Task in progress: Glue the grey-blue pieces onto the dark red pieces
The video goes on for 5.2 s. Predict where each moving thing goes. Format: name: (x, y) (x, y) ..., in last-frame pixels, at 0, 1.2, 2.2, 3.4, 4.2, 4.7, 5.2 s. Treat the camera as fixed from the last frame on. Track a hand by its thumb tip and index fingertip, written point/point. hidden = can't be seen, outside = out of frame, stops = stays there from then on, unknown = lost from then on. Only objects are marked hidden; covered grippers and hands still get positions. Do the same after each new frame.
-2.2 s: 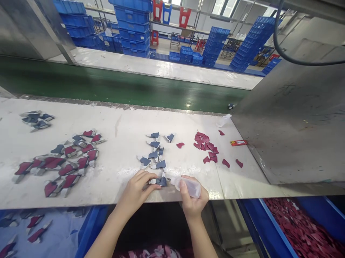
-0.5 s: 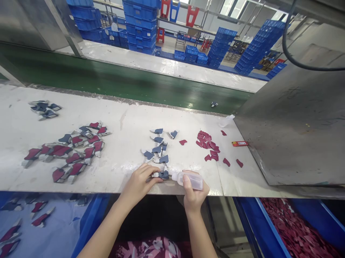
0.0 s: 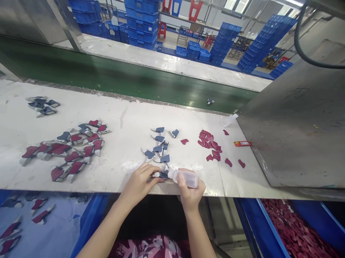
clear plastic glue bottle: (185, 178) (187, 179) (193, 156) (181, 155) stops
grey-blue piece: (163, 174) (164, 174) (161, 170) (161, 170) (167, 174) (171, 184) (173, 187)
grey-blue piece: (210, 101) (210, 101) (210, 101) (175, 126) (169, 139) stops
dark red piece: hidden hidden hidden (205, 149) (167, 179) (170, 187) (174, 192)
left hand: (161, 177)/(162, 173) (161, 177)/(161, 172) (157, 167)/(156, 154) (169, 128)/(169, 128) (161, 180)/(164, 173) (171, 194)/(170, 181) (170, 194)/(171, 187)
right hand: (179, 174)/(178, 172) (180, 175)/(179, 173) (188, 160)/(198, 157) (204, 149)/(202, 150) (173, 177)/(170, 175) (178, 187)/(174, 185) (179, 190)/(177, 174)

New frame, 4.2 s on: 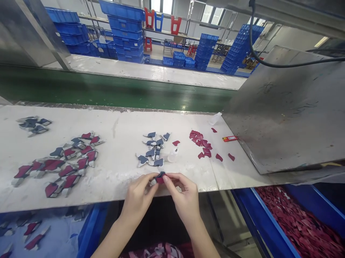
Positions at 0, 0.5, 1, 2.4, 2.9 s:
grey-blue piece: (160, 176) (163, 184) (165, 185) (168, 187) (166, 186)
dark red piece: (160, 180) (163, 186) (167, 190) (168, 193) (166, 189)
left hand: (155, 182)/(158, 175) (165, 193)/(163, 181) (163, 193)/(163, 186) (164, 197)/(163, 189) (163, 194)/(160, 187)
right hand: (166, 177)/(163, 176) (170, 185)/(166, 183) (170, 188)/(168, 173) (166, 191)/(164, 182) (169, 187)/(167, 176)

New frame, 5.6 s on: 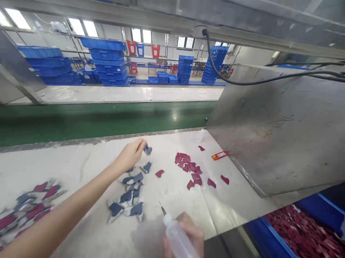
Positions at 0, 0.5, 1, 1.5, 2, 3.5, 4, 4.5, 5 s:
clear plastic glue bottle: (180, 240) (171, 240) (158, 245) (157, 244) (161, 247) (151, 246) (160, 243) (181, 216) (148, 199)
grey-blue piece: (147, 150) (125, 245) (126, 241) (128, 239) (128, 239) (130, 237) (131, 237) (133, 235) (131, 233)
left hand: (145, 143)/(147, 149) (128, 246)/(128, 238) (129, 243)/(127, 237) (129, 244)/(127, 238) (129, 244)/(126, 238) (127, 243)/(126, 239) (130, 244)/(127, 238) (129, 247)/(129, 237) (129, 146)/(128, 140)
right hand: (171, 238)/(180, 226) (158, 236)/(165, 223) (149, 240)/(153, 233) (149, 239)/(151, 233) (154, 239)/(156, 236) (144, 241)/(145, 241) (154, 237)/(154, 241) (173, 213)/(178, 208) (143, 218)/(152, 186)

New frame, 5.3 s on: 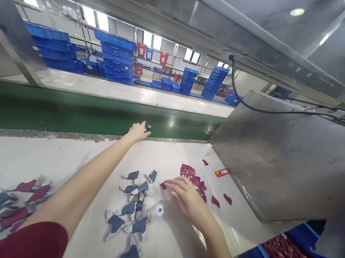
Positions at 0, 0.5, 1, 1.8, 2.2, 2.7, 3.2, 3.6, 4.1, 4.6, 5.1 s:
grey-blue piece: (131, 252) (131, 252) (131, 252) outside outside outside outside outside outside outside outside
grey-blue piece: (147, 127) (144, 138) (113, 220) (115, 212) stops
dark red piece: (163, 186) (166, 192) (168, 186) outside outside outside outside outside outside outside outside
left hand: (150, 133)/(145, 126) (145, 140)/(144, 139) (108, 215)/(110, 208) outside outside outside outside outside outside outside outside
right hand: (171, 194)/(163, 187) (167, 195)/(163, 195) (166, 190)/(164, 184) outside outside outside outside outside outside outside outside

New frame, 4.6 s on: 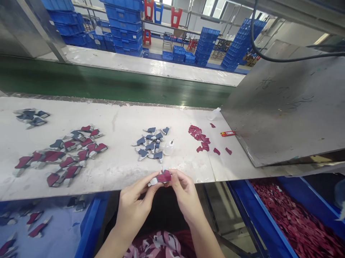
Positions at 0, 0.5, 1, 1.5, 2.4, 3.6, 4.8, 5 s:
clear plastic glue bottle: (169, 148) (169, 148) (169, 148) (186, 166) (175, 174) (180, 177) (176, 177) (174, 176)
grey-blue piece: (161, 178) (149, 174) (102, 154) stops
grey-blue piece: (142, 153) (142, 153) (142, 153) (151, 165) (154, 170) stops
dark red piece: (164, 176) (151, 174) (126, 163) (103, 154) stops
left hand: (158, 183)/(160, 173) (152, 179)/(149, 170) (113, 159)/(118, 157) (144, 166)/(147, 165) (151, 173)/(151, 171) stops
right hand: (174, 172)/(162, 176) (154, 175)/(150, 171) (162, 162)/(161, 153) (174, 162)/(181, 151) (166, 171)/(170, 167) (173, 172)/(173, 170) (168, 172)/(167, 170) (165, 171)/(166, 169)

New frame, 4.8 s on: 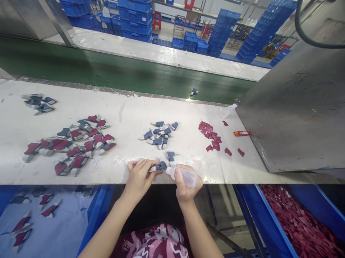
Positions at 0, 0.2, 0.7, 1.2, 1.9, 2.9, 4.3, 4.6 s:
clear plastic glue bottle: (184, 176) (181, 174) (179, 173) (185, 175) (188, 148) (184, 149) stops
grey-blue piece: (160, 166) (160, 166) (159, 166) (160, 166) (157, 162) (157, 162) (169, 168) (174, 171)
grey-blue piece: (194, 92) (194, 92) (194, 92) (194, 92) (194, 92) (156, 81) (157, 116) (157, 116)
dark red piece: (209, 148) (209, 148) (209, 148) (209, 148) (209, 148) (212, 140) (173, 170) (175, 174)
left hand: (157, 169)/(158, 167) (158, 169)/(158, 167) (158, 169)/(157, 166) (158, 169)/(158, 166) (155, 113)/(150, 109) (162, 90)/(161, 85) (163, 174)/(166, 167) (167, 179)/(170, 173)
right hand: (176, 170)/(176, 168) (174, 169)/(174, 166) (172, 168)/(171, 166) (179, 169)/(176, 169) (184, 146)/(193, 145) (210, 142)/(205, 145) (174, 172)/(176, 171) (177, 176)/(179, 176)

